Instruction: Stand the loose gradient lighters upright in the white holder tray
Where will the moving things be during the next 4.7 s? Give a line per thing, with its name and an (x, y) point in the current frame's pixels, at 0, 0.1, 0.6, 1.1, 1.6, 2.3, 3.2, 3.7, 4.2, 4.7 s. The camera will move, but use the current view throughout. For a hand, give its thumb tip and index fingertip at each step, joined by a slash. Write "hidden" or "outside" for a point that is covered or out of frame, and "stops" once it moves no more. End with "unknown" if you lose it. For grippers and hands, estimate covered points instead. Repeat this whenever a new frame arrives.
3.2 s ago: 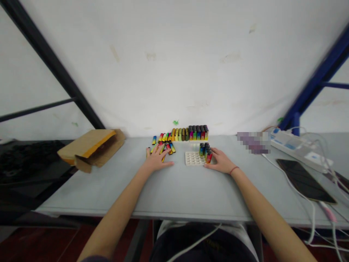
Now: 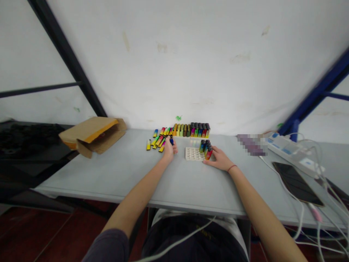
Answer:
blue gradient lighter: (172, 142) (172, 142) (184, 142) (200, 148) stops
red gradient lighter: hidden hidden (169, 143) (169, 143) (169, 143) hidden (182, 149) (180, 142) (177, 141) (177, 141)
left hand: (170, 136)/(173, 143) (170, 136)/(173, 143) (184, 132)/(186, 139) (204, 147)/(206, 146) (203, 149)/(205, 144) (180, 144)/(179, 145) (185, 151)/(182, 153) (181, 143)/(183, 141) (181, 139)/(181, 144) (179, 140)/(180, 142)

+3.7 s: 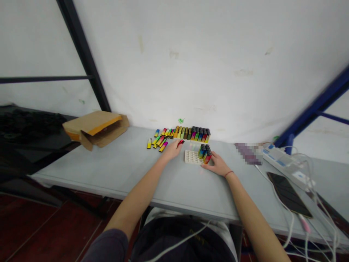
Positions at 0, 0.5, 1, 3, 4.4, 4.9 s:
red gradient lighter: (180, 144) (177, 142) (177, 143) (200, 155) stops
magenta-yellow gradient lighter: (163, 146) (163, 146) (163, 146) (163, 146) (177, 140) (177, 147)
left hand: (181, 145)/(183, 143) (182, 141)/(181, 146) (180, 142)/(180, 144) (201, 157)/(205, 152) (180, 142)/(178, 139) (180, 141)/(179, 139)

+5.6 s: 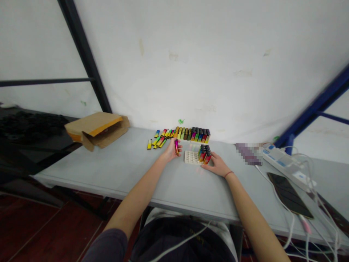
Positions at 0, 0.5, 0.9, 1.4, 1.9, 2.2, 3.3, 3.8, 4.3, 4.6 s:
magenta-yellow gradient lighter: (177, 147) (176, 146) (177, 144) (178, 145) (175, 144) (174, 144) (189, 146) (199, 155) (202, 157) (203, 158)
left hand: (176, 138)/(180, 142) (177, 139)/(178, 143) (178, 138)/(179, 140) (178, 136)/(180, 141) (172, 136)/(176, 145) (172, 138)/(174, 145) (193, 146)/(192, 147) (202, 158)/(203, 154) (203, 160)/(204, 155) (202, 157)/(204, 151)

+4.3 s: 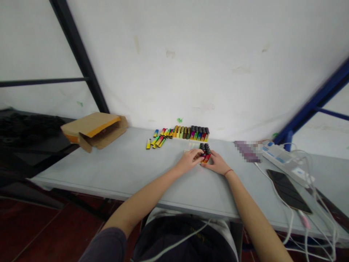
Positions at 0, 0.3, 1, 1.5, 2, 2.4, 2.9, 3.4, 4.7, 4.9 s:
green gradient lighter: hidden hidden (168, 142) (173, 143) (173, 145) (172, 144) (178, 146) (180, 141) (177, 145) (177, 144)
left hand: (203, 158)/(204, 154) (201, 156)/(204, 149) (165, 141)/(163, 139) (171, 143)/(169, 141) (175, 144)/(172, 139) (174, 146)/(173, 142) (179, 147)/(176, 148) (179, 135)/(182, 142) (175, 140)/(178, 147) (174, 141)/(177, 147)

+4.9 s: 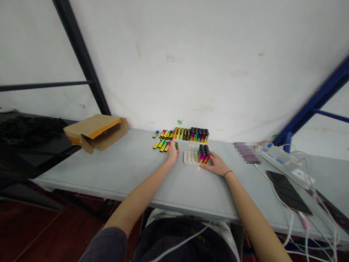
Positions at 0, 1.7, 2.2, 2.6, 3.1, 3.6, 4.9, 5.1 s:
green gradient lighter: (177, 146) (195, 151) stops
red gradient lighter: (167, 147) (167, 147) (167, 147) (172, 146) (176, 146) stops
left hand: (175, 143)/(177, 148) (195, 150)/(197, 147) (195, 153)/(199, 144) (172, 144)/(171, 143) (177, 148)/(176, 146) (181, 141)/(180, 146) (179, 144)/(179, 147) (178, 144)/(179, 147)

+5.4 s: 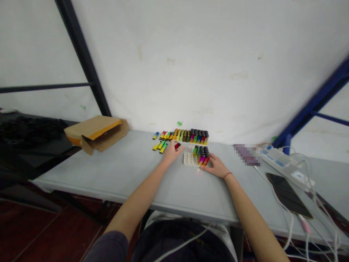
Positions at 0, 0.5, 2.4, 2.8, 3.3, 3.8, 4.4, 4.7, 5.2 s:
red gradient lighter: (177, 146) (175, 143) (195, 151) stops
green-yellow gradient lighter: (163, 148) (163, 148) (163, 148) (167, 146) (172, 145) (176, 149) (176, 145) stops
left hand: (182, 147)/(178, 144) (178, 141)/(177, 138) (195, 153)/(198, 149) (167, 146)/(167, 144) (174, 145)/(174, 148) (177, 141)/(176, 142) (179, 142)/(178, 144) (179, 140)/(179, 144) (180, 143)/(179, 149)

